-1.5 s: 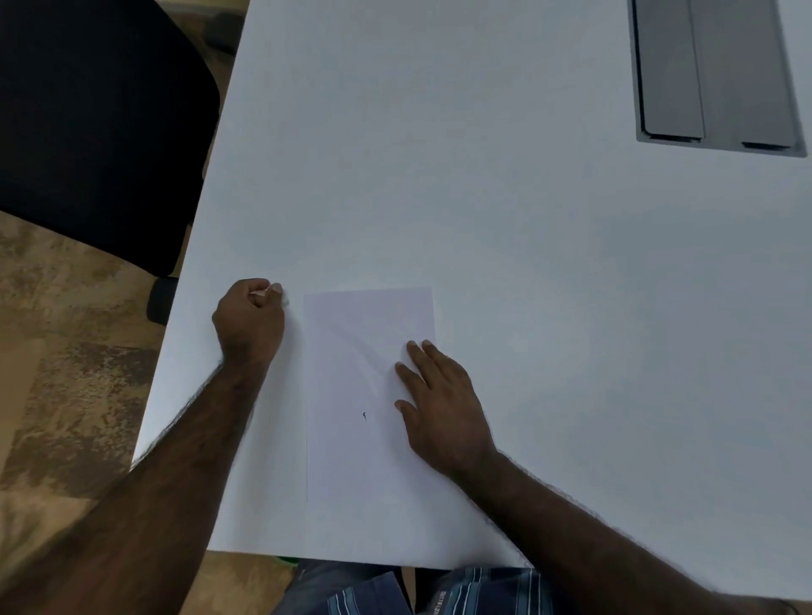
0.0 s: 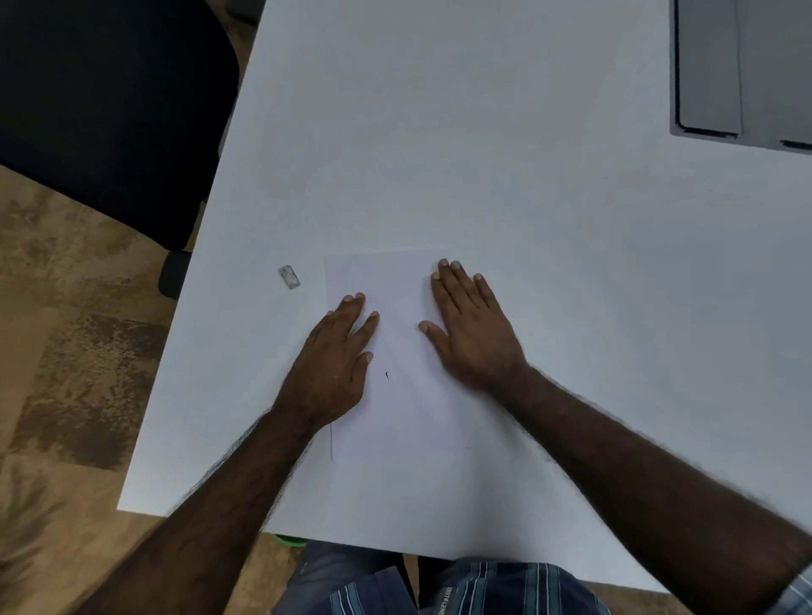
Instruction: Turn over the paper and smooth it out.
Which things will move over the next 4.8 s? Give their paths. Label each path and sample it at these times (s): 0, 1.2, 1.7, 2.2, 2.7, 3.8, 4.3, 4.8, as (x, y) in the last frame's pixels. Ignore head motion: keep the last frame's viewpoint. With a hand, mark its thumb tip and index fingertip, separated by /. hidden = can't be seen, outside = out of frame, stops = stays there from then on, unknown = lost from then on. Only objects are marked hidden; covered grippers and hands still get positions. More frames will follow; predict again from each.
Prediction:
white sheet of paper: (396, 353) (396, 353) (396, 353) (389, 354) (388, 353) (315, 387) (276, 435) (294, 281)
left hand: (364, 349)/(369, 311) (335, 348)/(339, 314) (335, 322)/(314, 311) (358, 328)/(317, 329) (331, 331)/(330, 321) (312, 324)/(296, 294) (310, 298)/(311, 282) (267, 272)/(266, 257)
right hand: (427, 318)/(442, 272) (432, 332)/(442, 295) (437, 319)/(465, 286) (432, 345)/(463, 309) (438, 341)/(471, 314) (457, 325)/(458, 312) (444, 321)/(445, 310) (447, 286)/(472, 242)

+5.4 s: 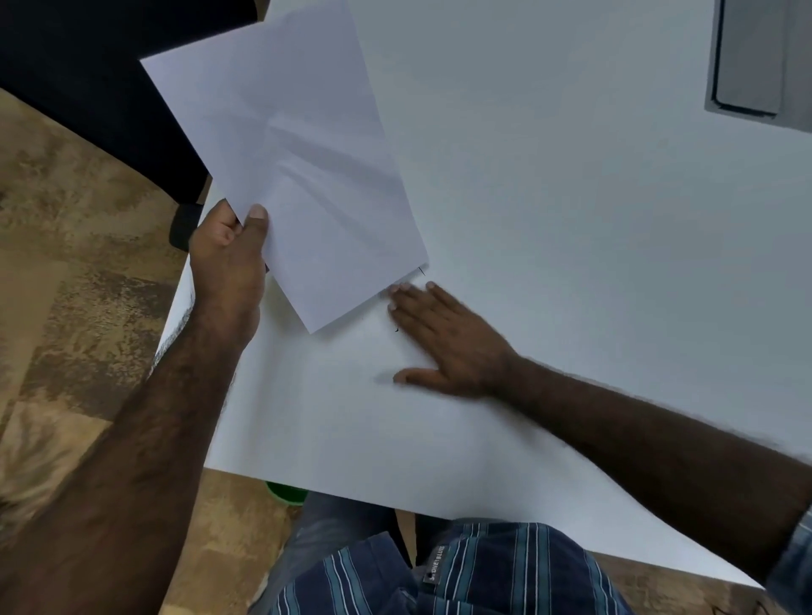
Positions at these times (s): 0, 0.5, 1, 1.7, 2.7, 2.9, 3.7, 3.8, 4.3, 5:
white sheet of paper: (298, 158) (318, 130) (340, 115) (470, 164) (481, 242) (500, 237) (509, 138) (492, 115) (438, 191) (436, 222)
left hand: (257, 205)/(262, 188) (276, 177)/(284, 165) (301, 164)/(310, 160) (380, 195)/(393, 159) (406, 203)/(423, 159) (411, 189)/(421, 147) (398, 154)/(405, 112) (391, 144)/(393, 112) (379, 188)/(385, 178) (368, 205)/(359, 191)
right hand: (397, 365)/(399, 296) (389, 366)/(408, 282) (392, 352)/(422, 272) (354, 420)/(359, 333) (361, 404)/(385, 315) (352, 431)/(361, 342) (433, 283)/(469, 256) (462, 252)/(500, 231) (489, 260)/(499, 248) (483, 262)/(497, 258)

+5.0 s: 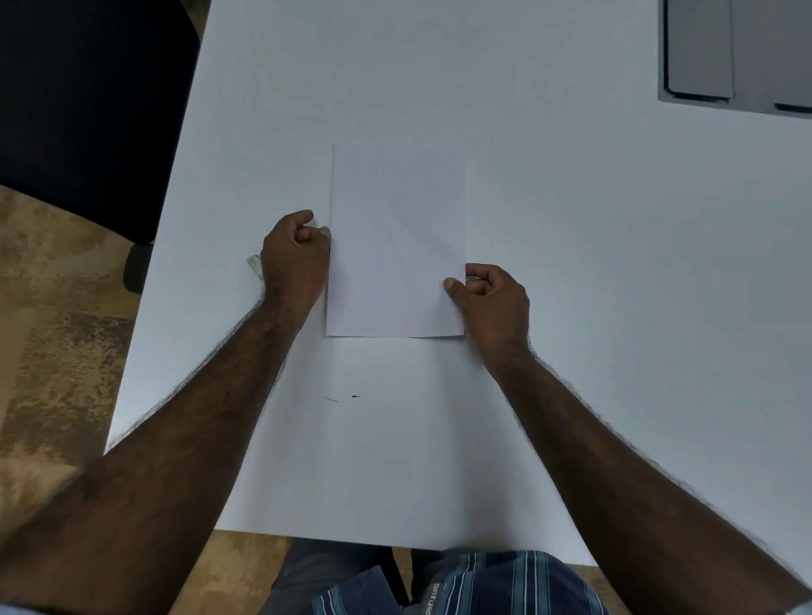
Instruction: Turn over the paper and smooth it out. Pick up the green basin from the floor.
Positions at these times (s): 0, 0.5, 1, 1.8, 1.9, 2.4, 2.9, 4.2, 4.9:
left hand: (322, 232)/(313, 217) (363, 236)/(363, 195) (362, 238)/(359, 202) (450, 226)/(441, 190) (439, 229)/(424, 193) (370, 221)/(358, 180) (374, 233)/(363, 193) (278, 390)/(250, 354) (262, 486)/(238, 445)
right hand: (448, 279)/(463, 272) (405, 247)/(415, 213) (394, 232)/(428, 181) (421, 236)/(440, 182) (422, 230)/(443, 178) (422, 225)/(444, 178) (374, 234)/(397, 187) (390, 412)/(432, 354) (308, 444)/(334, 363)

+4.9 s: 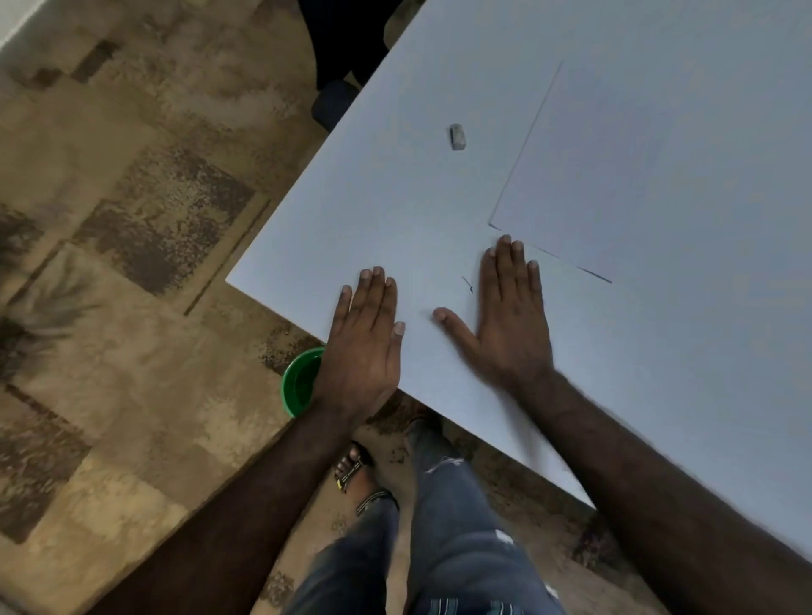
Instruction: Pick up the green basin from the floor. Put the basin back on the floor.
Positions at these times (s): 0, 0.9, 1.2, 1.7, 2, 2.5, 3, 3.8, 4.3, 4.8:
green plastic basin: (306, 382) (306, 382) (306, 382) (306, 382) (306, 382) (306, 382) (306, 382) (315, 396) (294, 444) (304, 477)
left hand: (396, 322)/(384, 278) (397, 355)/(388, 309) (385, 368)/(378, 322) (318, 395)/(289, 351) (301, 423)/(267, 386) (298, 425)/(265, 403) (303, 418)/(272, 413) (293, 418)/(284, 418) (256, 450)/(261, 442) (246, 473)/(263, 468)
right hand: (445, 308)/(498, 249) (422, 331)/(460, 258) (410, 346)/(459, 279) (341, 413)/(347, 367) (336, 439)/(330, 393) (341, 406)/(334, 367) (346, 400)/(345, 371) (344, 395)/(355, 368) (334, 424)/(343, 392) (341, 466)/(339, 422)

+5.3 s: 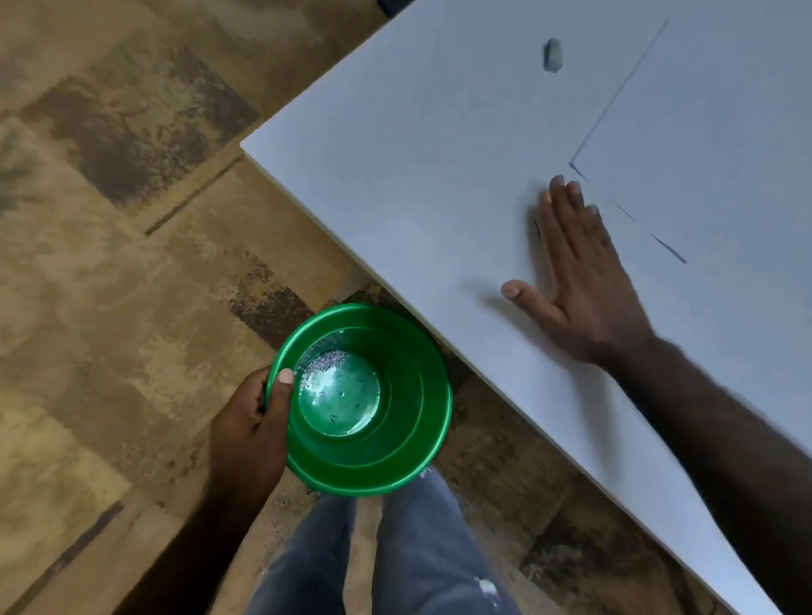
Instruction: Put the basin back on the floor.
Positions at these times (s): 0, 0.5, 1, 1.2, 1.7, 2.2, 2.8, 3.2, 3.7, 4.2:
green plastic basin: (360, 398) (403, 379) (405, 372) (404, 369) (394, 368) (395, 363) (369, 369) (307, 385) (259, 365) (247, 347)
left hand: (282, 374)/(298, 372) (326, 350)/(342, 361) (328, 345)/(342, 355) (331, 342)/(344, 358) (331, 342)/(341, 362) (332, 335)/(343, 352) (304, 351)/(315, 366) (253, 375)/(265, 375) (216, 365)/(228, 362) (216, 358)/(227, 360)
right hand: (507, 278)/(553, 197) (460, 392)/(470, 281) (463, 351)/(488, 247) (442, 403)/(450, 296) (411, 401)/(442, 286) (413, 382)/(450, 277) (395, 419)/(404, 359) (381, 375)/(394, 326) (319, 353)/(335, 314) (296, 339)/(305, 303)

